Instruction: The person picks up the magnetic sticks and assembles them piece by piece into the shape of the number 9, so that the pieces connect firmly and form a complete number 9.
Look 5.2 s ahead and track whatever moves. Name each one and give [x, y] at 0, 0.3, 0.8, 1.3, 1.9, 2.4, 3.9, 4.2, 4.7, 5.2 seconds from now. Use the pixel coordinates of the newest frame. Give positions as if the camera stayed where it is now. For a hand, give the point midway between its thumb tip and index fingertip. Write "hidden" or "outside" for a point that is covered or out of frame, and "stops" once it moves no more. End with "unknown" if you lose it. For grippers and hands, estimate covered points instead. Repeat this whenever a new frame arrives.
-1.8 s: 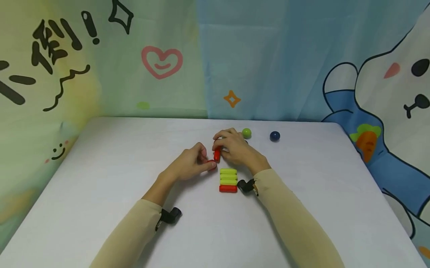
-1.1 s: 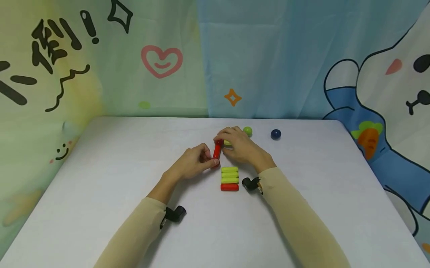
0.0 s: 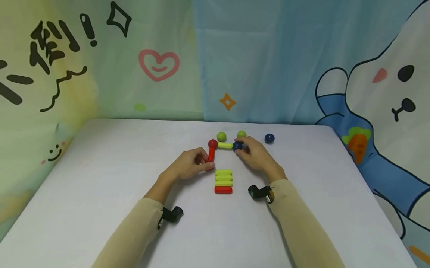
right hand: [241, 145] [240, 144] [240, 144] [238, 147] [233, 162] [230, 170] [233, 168] stops

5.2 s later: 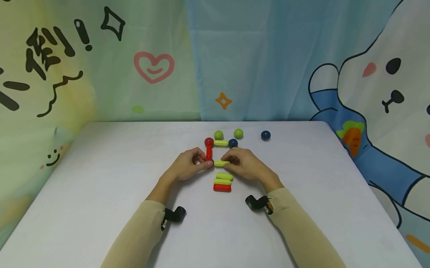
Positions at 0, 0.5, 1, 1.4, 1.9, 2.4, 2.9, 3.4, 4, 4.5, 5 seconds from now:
yellow-green magnetic stick: [224, 176] [224, 176] [224, 176] [224, 176] [224, 176] [224, 176] [227, 176] [236, 174] [246, 166] [245, 160] [238, 156]
left hand: [214, 162] [215, 160] [222, 163] [225, 164] [225, 163] [225, 163] [224, 163] [224, 163] [221, 157] [220, 147] [222, 145]
right hand: [228, 163] [229, 162] [231, 160] [232, 160] [232, 159] [230, 172] [232, 174] [242, 174] [251, 165] [249, 160] [243, 158]

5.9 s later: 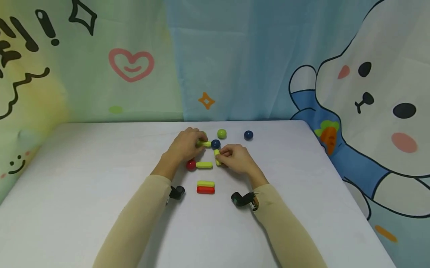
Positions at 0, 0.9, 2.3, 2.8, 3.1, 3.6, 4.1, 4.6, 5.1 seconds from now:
dark blue magnetic ball: [249, 135] [249, 135] [249, 135] [248, 137] [249, 145] [250, 155] [245, 160] [240, 163] [232, 164]
left hand: [211, 145] [211, 144] [208, 149] [208, 149] [209, 147] [211, 151] [211, 156] [211, 165] [211, 167]
right hand: [223, 155] [223, 153] [235, 141] [248, 138] [249, 143] [251, 153] [247, 158] [241, 162] [236, 163]

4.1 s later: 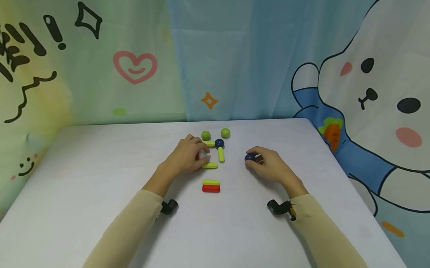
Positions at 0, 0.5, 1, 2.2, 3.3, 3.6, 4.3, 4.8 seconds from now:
dark blue magnetic ball: [249, 159] [244, 161] [236, 163] [223, 164] stops
left hand: [215, 155] [215, 164] [215, 166] [214, 166] [223, 167] stops
right hand: [251, 157] [245, 161] [240, 162] [227, 164] [229, 164] [231, 157] [228, 151] [227, 152]

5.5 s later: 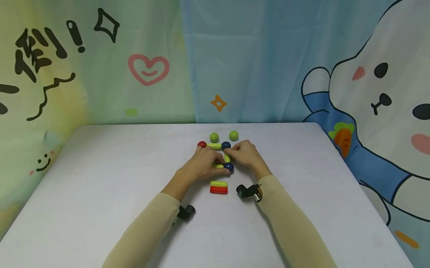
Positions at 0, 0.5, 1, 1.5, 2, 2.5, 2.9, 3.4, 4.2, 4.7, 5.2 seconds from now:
left hand: [231, 169] [231, 168] [231, 166] [227, 166] [217, 163] [211, 160] [209, 157] stops
right hand: [233, 154] [233, 155] [233, 154] [232, 153] [237, 155] [238, 153] [238, 155] [231, 161] [223, 173] [220, 176] [221, 179]

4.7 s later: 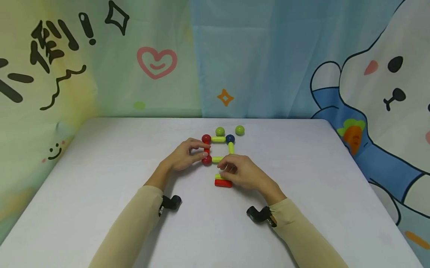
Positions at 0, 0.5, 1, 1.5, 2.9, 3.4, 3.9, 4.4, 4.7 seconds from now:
yellow-green magnetic stick: [221, 177] [221, 178] [224, 179] [226, 176] [234, 170] stops
right hand: [225, 170] [226, 174] [228, 180] [229, 176] [238, 170] stops

